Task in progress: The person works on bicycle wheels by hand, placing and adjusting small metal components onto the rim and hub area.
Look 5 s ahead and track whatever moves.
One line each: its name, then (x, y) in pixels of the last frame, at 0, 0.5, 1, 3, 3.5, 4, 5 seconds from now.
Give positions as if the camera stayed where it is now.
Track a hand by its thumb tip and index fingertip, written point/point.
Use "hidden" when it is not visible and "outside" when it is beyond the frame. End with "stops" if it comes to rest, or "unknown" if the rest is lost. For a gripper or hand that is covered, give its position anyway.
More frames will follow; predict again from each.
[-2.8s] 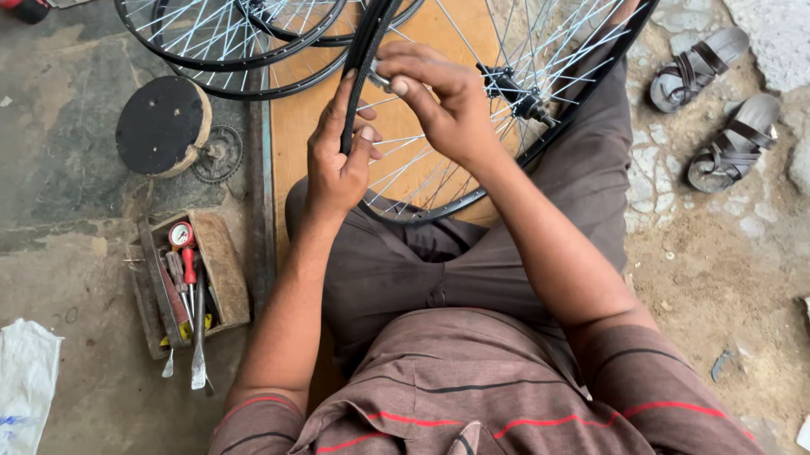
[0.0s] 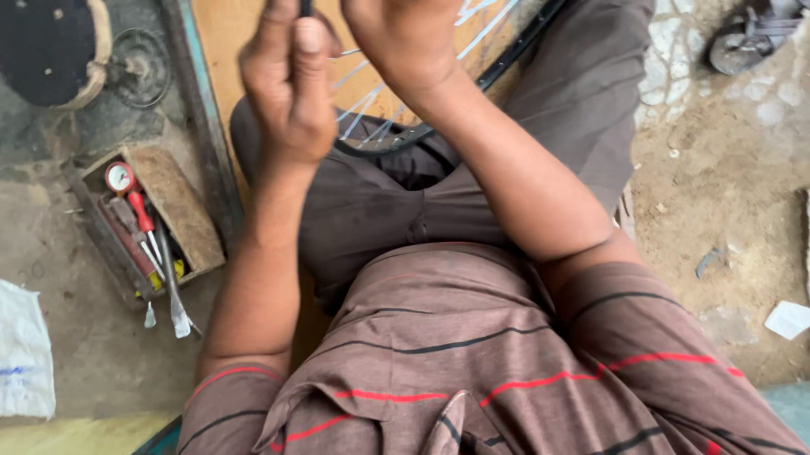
black bicycle wheel with silver spokes: (462, 44) (417, 60) (409, 73) (402, 99) (418, 80) (440, 52) outside
left hand: (303, 26)/outside (349, 69)/(352, 52) (385, 99)/(405, 77) (419, 48)/(428, 56) (361, 46)/(384, 29) (291, 55)/outside (309, 8)/outside

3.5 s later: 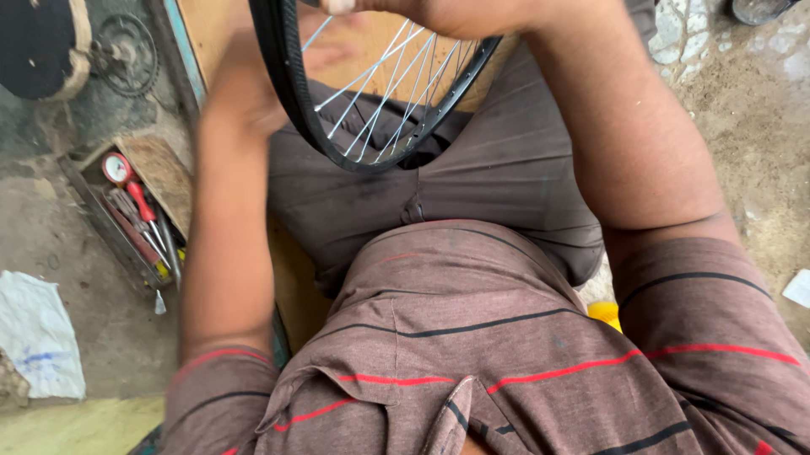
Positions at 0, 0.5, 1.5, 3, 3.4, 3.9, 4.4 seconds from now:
black bicycle wheel with silver spokes: (380, 52) (396, 20) outside outside outside outside outside
left hand: (305, 21)/outside (217, 41)/outside outside outside outside outside (353, 18)/outside

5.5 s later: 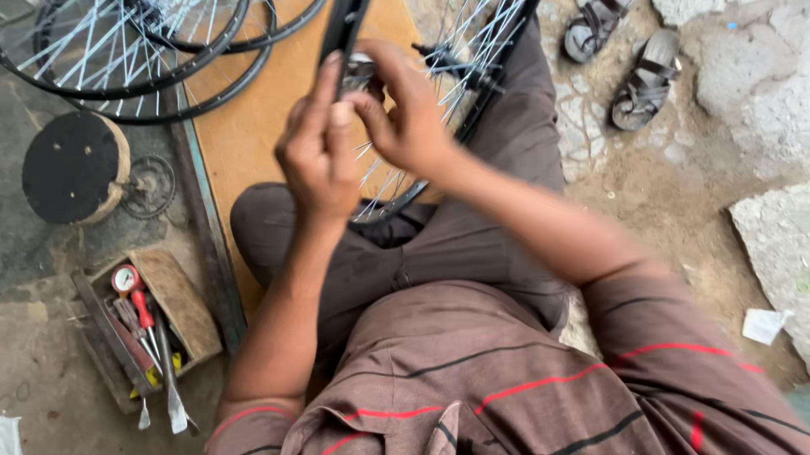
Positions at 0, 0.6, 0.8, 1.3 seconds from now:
round metal spoke wrench: (358, 71) (371, 44) (375, 109) (415, 89)
left hand: (340, 108)/(332, 62) (349, 72)/(336, 24) (353, 135)/(348, 90) (386, 124)/(382, 77)
right hand: (338, 101)/(345, 76) (352, 54)/(346, 19) (383, 118)/(361, 90) (400, 93)/(400, 55)

